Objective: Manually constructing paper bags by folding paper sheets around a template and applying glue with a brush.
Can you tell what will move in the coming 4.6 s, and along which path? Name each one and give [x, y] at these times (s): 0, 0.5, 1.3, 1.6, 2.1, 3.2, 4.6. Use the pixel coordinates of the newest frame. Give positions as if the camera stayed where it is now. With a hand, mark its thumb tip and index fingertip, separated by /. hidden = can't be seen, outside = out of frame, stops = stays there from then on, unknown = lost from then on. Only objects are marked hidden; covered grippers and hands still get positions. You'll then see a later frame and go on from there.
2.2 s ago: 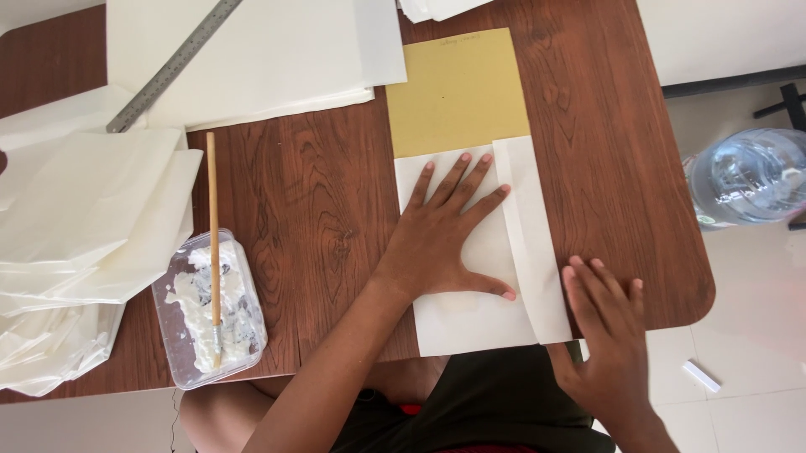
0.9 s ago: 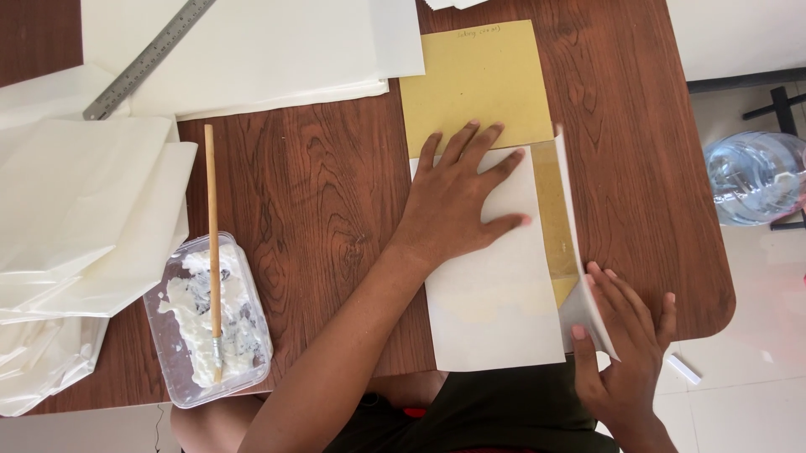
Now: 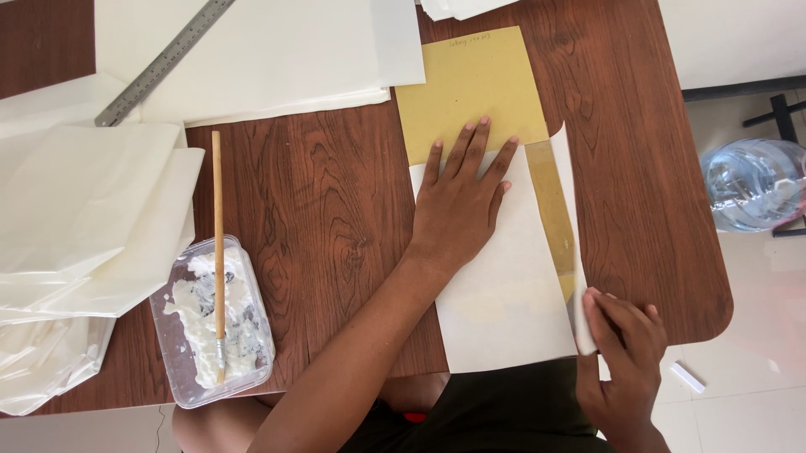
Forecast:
left hand: [501, 179]/[512, 140] [532, 205]/[510, 136] [543, 218]/[514, 134] [535, 212]/[516, 135] [518, 192]/[539, 142] [549, 237]/[542, 151] [535, 200]/[538, 145]
right hand: [596, 335]/[588, 304] [593, 323]/[611, 289] [601, 330]/[598, 301] [589, 336]/[566, 312] [585, 341]/[562, 317] [561, 266]/[544, 212] [520, 222]/[546, 156]

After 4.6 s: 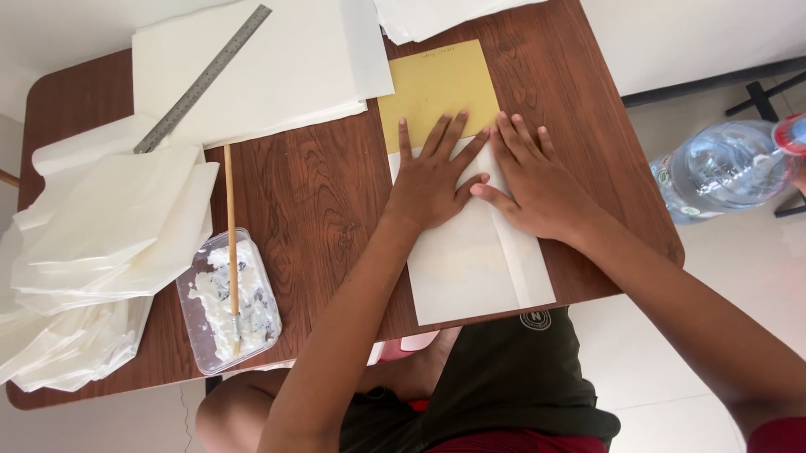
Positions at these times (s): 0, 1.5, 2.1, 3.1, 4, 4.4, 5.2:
left hand: [489, 176]/[489, 133] [489, 272]/[479, 210] [488, 270]/[482, 211] [468, 249]/[476, 205] [476, 235]/[478, 172] [471, 242]/[476, 177] [478, 238]/[488, 179]
right hand: [475, 194]/[494, 139] [547, 309]/[533, 299] [539, 244]/[520, 204] [520, 256]/[499, 214] stops

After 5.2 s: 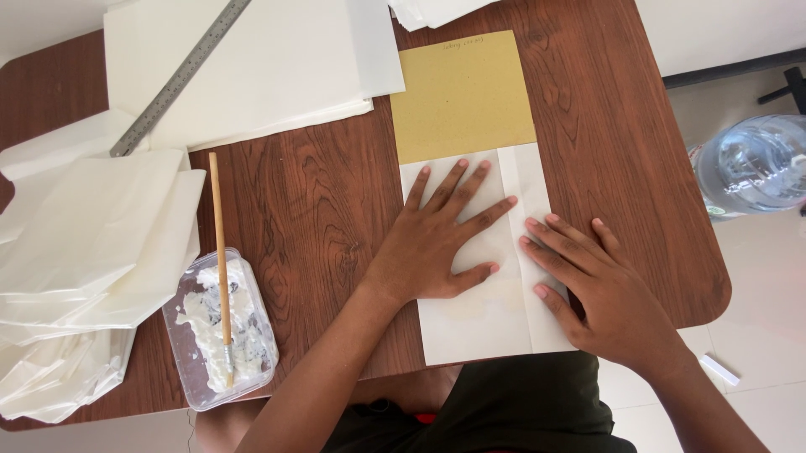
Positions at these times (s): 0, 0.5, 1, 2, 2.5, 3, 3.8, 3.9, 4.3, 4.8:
left hand: [498, 265]/[512, 198] [506, 257]/[513, 193] [510, 244]/[497, 179] [522, 239]/[516, 216] [531, 213]/[528, 145] [521, 197]/[533, 149] [510, 186]/[525, 142] [510, 187]/[523, 140] [509, 185]/[514, 135] [504, 181]/[514, 131]
right hand: [540, 288]/[521, 240] [529, 300]/[519, 243] [542, 354]/[557, 317] [561, 351]/[540, 348] [572, 331]/[559, 302] [504, 309]/[524, 222] [518, 410]/[530, 335] [524, 368]/[530, 301] [513, 214]/[515, 172] [495, 380]/[524, 287]

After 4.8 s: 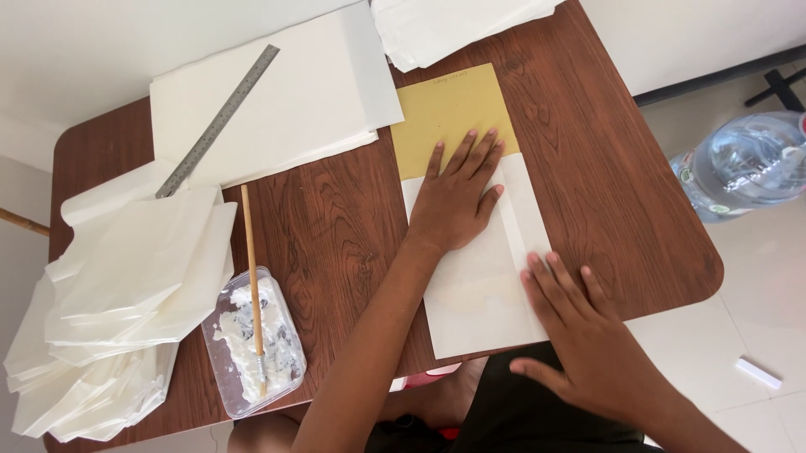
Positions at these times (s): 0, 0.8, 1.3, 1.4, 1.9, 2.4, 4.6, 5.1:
white paper sheet folded into a bag: [479, 258] [491, 256] [495, 258] [493, 255] [495, 247] [538, 232] hidden hidden
wooden-handled glue brush: [254, 288] [254, 288] [254, 288] [254, 288] [254, 288] [254, 288] [199, 245] [215, 210]
left hand: [497, 186]/[501, 142] [504, 188]/[505, 141] [496, 184]/[501, 144] [495, 183]/[500, 145] [493, 172]/[501, 140] [500, 170]/[507, 146] unknown
right hand: [508, 365]/[522, 272] [398, 289]/[402, 235] outside/[430, 385] outside/[447, 402] [548, 308]/[568, 290] [621, 254]/[634, 199] [169, 230]/[214, 219] [186, 250]/[231, 251]

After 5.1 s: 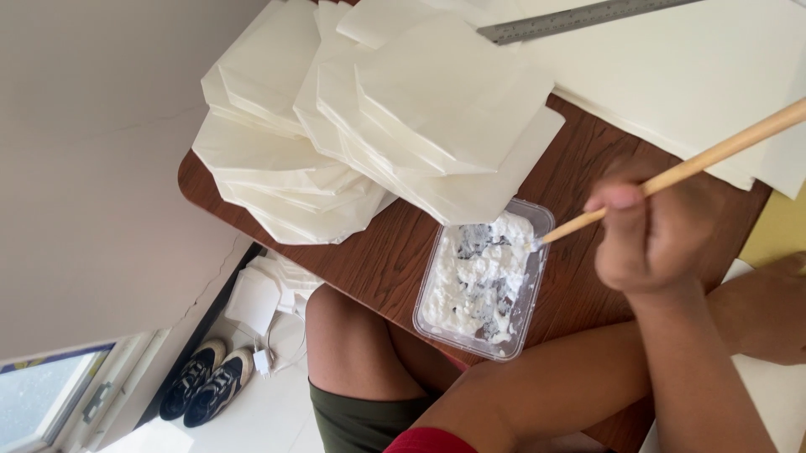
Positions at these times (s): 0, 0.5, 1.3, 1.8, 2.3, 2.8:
white paper sheet folded into a bag: hidden [675, 396] [766, 422] [784, 417] [767, 411] [774, 411]
wooden-handled glue brush: [680, 172] [797, 176] outside outside outside outside
right hand: [622, 192]/[591, 208] outside outside outside outside outside

